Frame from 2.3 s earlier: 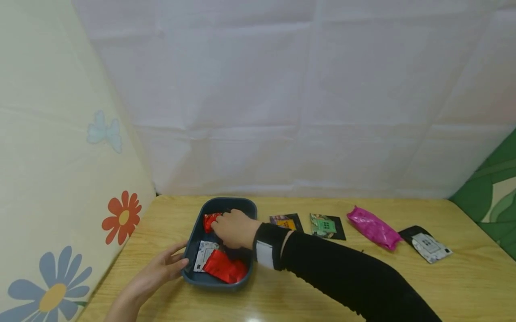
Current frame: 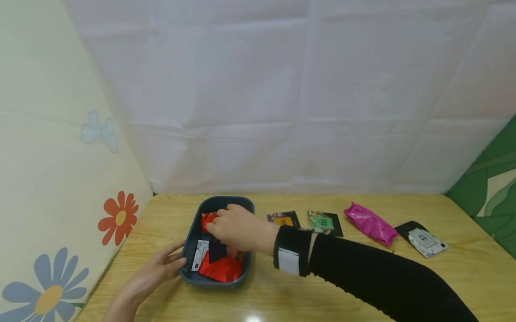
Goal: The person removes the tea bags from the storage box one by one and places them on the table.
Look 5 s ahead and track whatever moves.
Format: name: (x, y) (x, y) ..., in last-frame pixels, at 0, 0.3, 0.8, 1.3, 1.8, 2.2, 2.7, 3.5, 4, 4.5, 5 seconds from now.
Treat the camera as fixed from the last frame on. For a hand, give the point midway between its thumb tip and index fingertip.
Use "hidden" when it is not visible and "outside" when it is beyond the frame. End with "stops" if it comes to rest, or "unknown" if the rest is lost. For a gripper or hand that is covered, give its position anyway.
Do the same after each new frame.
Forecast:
dark blue tea packet: (217, 250) (219, 241) (251, 242) (284, 241) (311, 245) (325, 252) stops
right hand: (229, 241) (237, 239) (271, 239) (306, 235) (329, 239) (337, 251) (335, 246) (335, 239) (312, 235) (275, 230) (251, 235)

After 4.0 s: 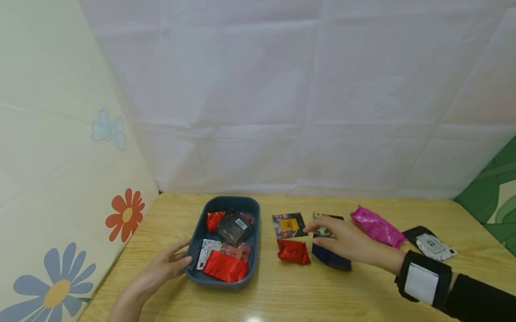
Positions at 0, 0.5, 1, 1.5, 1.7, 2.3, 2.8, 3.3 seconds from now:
black tea packet with barcode: (235, 227) (235, 227) (235, 227) (226, 232) (220, 226) hidden hidden hidden
right hand: (319, 237) (280, 231) (256, 235) (237, 237) (230, 230) (232, 230) (231, 231) (220, 221)

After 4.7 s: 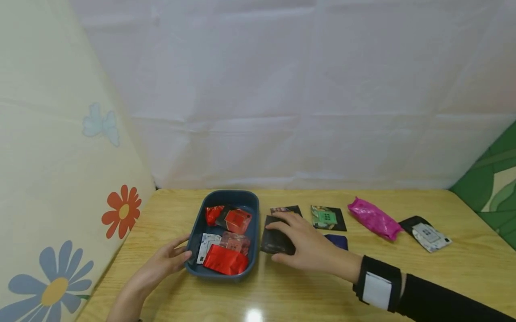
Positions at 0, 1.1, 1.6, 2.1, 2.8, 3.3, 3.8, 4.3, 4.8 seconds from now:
black tea packet with barcode: (277, 237) (348, 258) (371, 248) (380, 254) (379, 256) stops
right hand: (279, 243) (350, 265) (372, 256) (381, 261) (378, 263) (362, 255) (326, 233) (280, 236) (251, 238)

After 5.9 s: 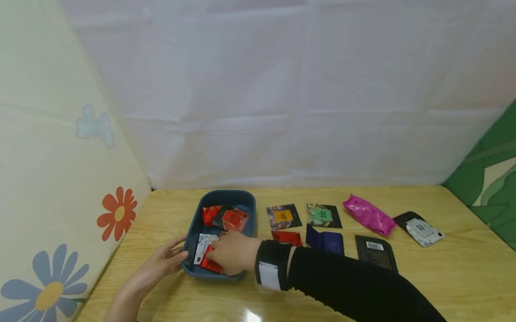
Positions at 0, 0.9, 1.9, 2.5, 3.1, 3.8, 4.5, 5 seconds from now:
long red tea packet: (212, 260) (210, 255) (259, 259) (313, 254) (354, 244) (396, 238) (417, 254) (419, 260)
right hand: (227, 268) (225, 265) (272, 270) (326, 264) (365, 256) (411, 249) (435, 265) (435, 265)

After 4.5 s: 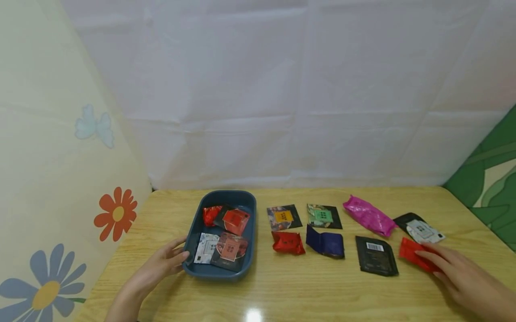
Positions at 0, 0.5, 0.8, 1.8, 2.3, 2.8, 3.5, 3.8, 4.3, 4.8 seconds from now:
long red tea packet: (418, 255) (420, 261) (421, 261) (431, 263) stops
blue plastic storage box: (220, 235) (220, 235) (220, 235) (221, 236) (226, 236) (230, 237) stops
left hand: (200, 246) (200, 246) (200, 246) (201, 246) (206, 248) (212, 249) stops
right hand: (436, 266) (436, 266) (436, 265) (376, 241) (342, 239) (319, 244) (280, 247) (259, 250) (240, 253) (242, 259)

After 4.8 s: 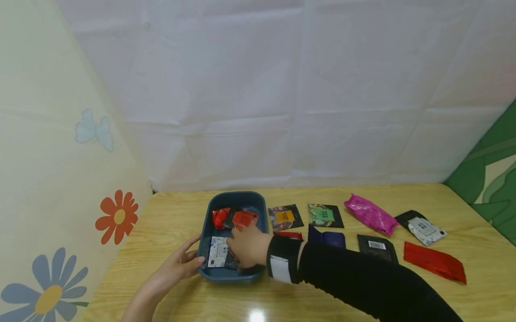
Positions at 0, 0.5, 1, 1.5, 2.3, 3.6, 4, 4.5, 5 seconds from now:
black tea sachet with pink label: (233, 258) (232, 257) (230, 252) (248, 238) (293, 260) (299, 292) stops
right hand: (246, 260) (246, 260) (240, 254) (251, 237) (293, 263) (297, 298) (298, 294) (294, 281) (247, 267)

